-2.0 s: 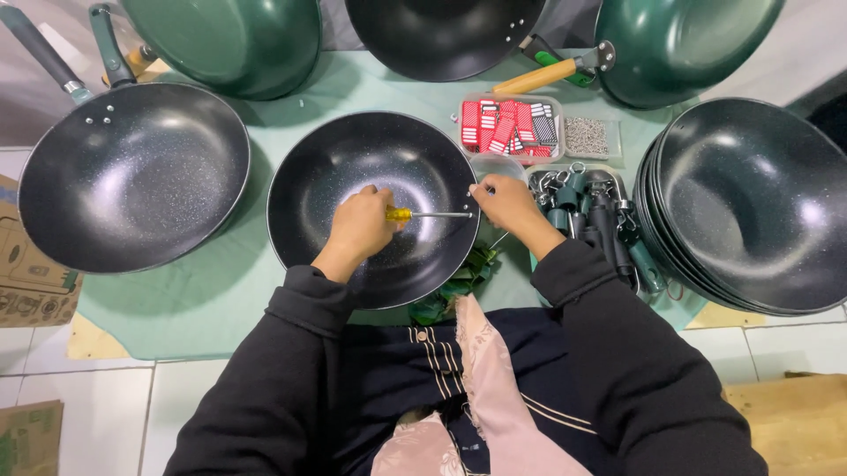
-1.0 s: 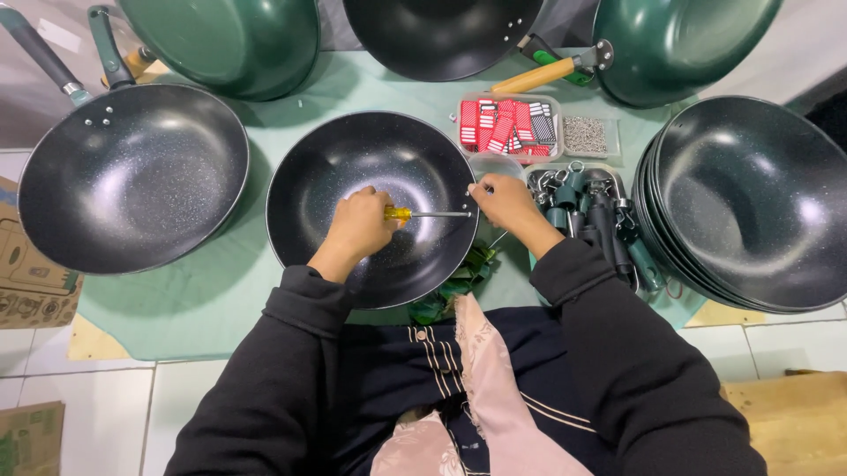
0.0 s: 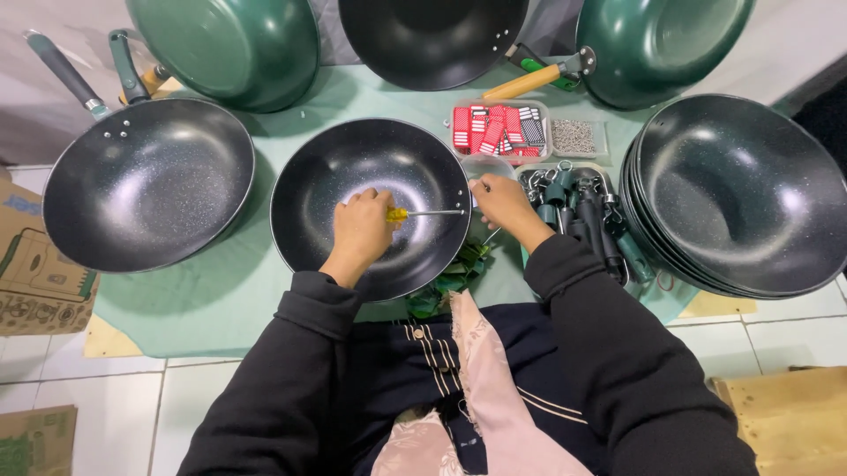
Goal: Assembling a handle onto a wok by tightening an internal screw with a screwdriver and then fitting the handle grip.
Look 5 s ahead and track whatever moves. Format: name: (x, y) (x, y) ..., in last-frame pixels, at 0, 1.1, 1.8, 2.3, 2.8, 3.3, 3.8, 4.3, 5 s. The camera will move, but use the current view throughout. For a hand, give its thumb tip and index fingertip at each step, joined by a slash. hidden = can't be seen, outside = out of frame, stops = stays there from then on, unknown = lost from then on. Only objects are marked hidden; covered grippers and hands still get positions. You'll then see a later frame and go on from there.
yellow-handled screwdriver: (404, 214) (491, 289) (494, 273) (497, 261) stops
black handle grip: hidden hidden (581, 264) (582, 268) (526, 210) (456, 209) (444, 191) stops
left hand: (394, 228)/(387, 212) (490, 300)/(480, 302) (525, 287)/(518, 257) (575, 292)/(569, 263) (518, 263)/(510, 223) (456, 218)/(457, 192) (438, 207)/(429, 176) (438, 187)/(421, 155) (424, 180)/(417, 157)
right hand: (473, 185)/(475, 198) (545, 212)/(539, 211) (569, 217)/(571, 208) (570, 231)/(576, 223) (515, 218)/(519, 186) (443, 222)/(445, 188) (451, 207)/(455, 176) (454, 214)/(451, 186) (442, 213)/(441, 181)

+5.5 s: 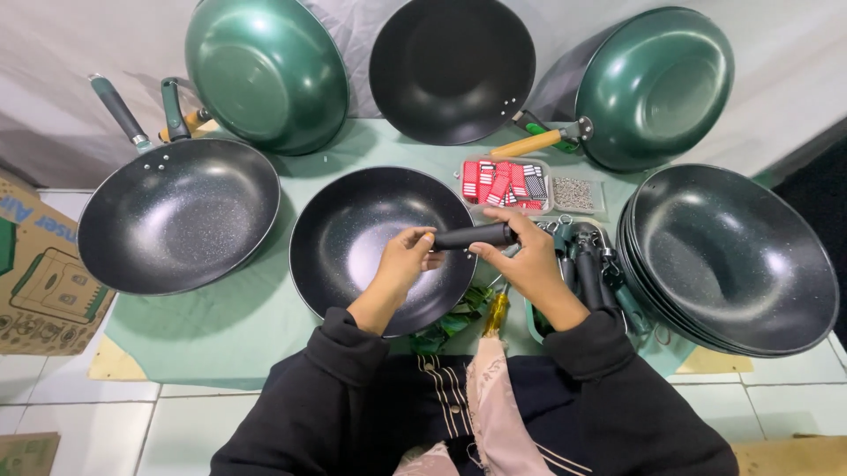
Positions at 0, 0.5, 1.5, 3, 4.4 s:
black handle grip: (472, 237) (469, 255) (478, 253) (488, 253) (491, 255)
left hand: (429, 236)/(434, 231) (452, 243)/(449, 224) (455, 246)/(456, 233) (463, 254)/(461, 238) (464, 256)/(461, 243)
right hand: (470, 245)/(485, 209) (468, 274)/(469, 248) (464, 262)/(466, 238) (474, 262)/(472, 237) (480, 264)/(472, 239)

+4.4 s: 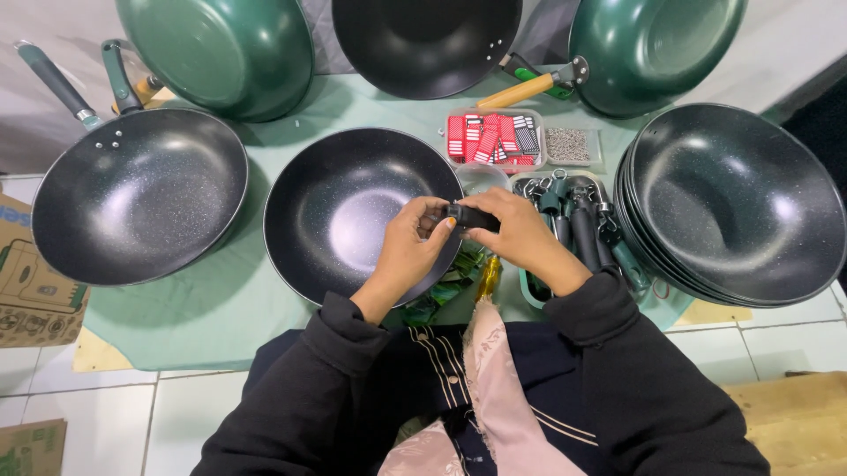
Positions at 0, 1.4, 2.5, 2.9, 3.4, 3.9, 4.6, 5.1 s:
black handle grip: (479, 218) (490, 214) (514, 196) (526, 198) (527, 206) stops
left hand: (449, 222)/(446, 207) (449, 225)/(451, 211) (448, 227)/(449, 213) (462, 233)/(464, 216) (474, 224)/(476, 204) (481, 226)/(479, 203) stops
right hand: (467, 228)/(458, 202) (480, 227)/(476, 201) (501, 209)/(498, 181) (515, 212)/(511, 187) (520, 219)/(512, 197) (526, 217)/(517, 197) (522, 221)/(515, 199) (520, 221)/(515, 199)

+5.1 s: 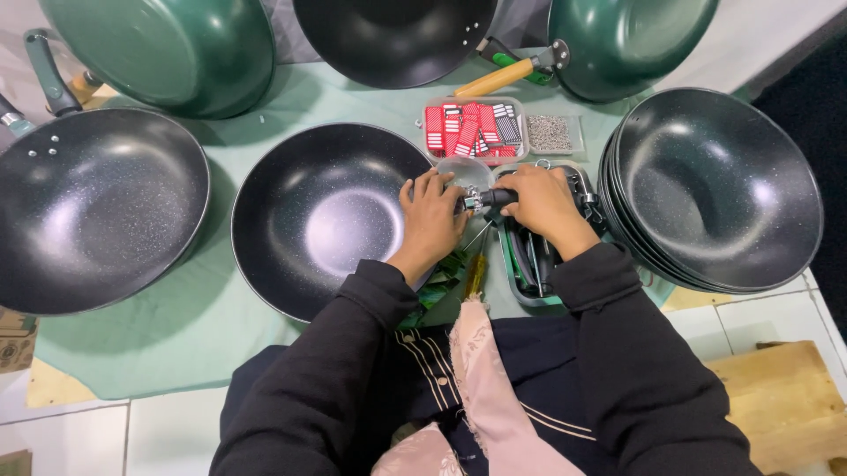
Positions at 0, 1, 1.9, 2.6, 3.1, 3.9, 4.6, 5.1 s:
black handle grip: (515, 196) (510, 179) (505, 199) (501, 201) stops
right hand: (504, 212)/(498, 189) (494, 196)/(493, 169) (497, 213)/(488, 192) (490, 215)/(482, 195) (492, 215)/(483, 195) (492, 215)/(484, 194) (486, 218)/(479, 196) (485, 218)/(480, 196)

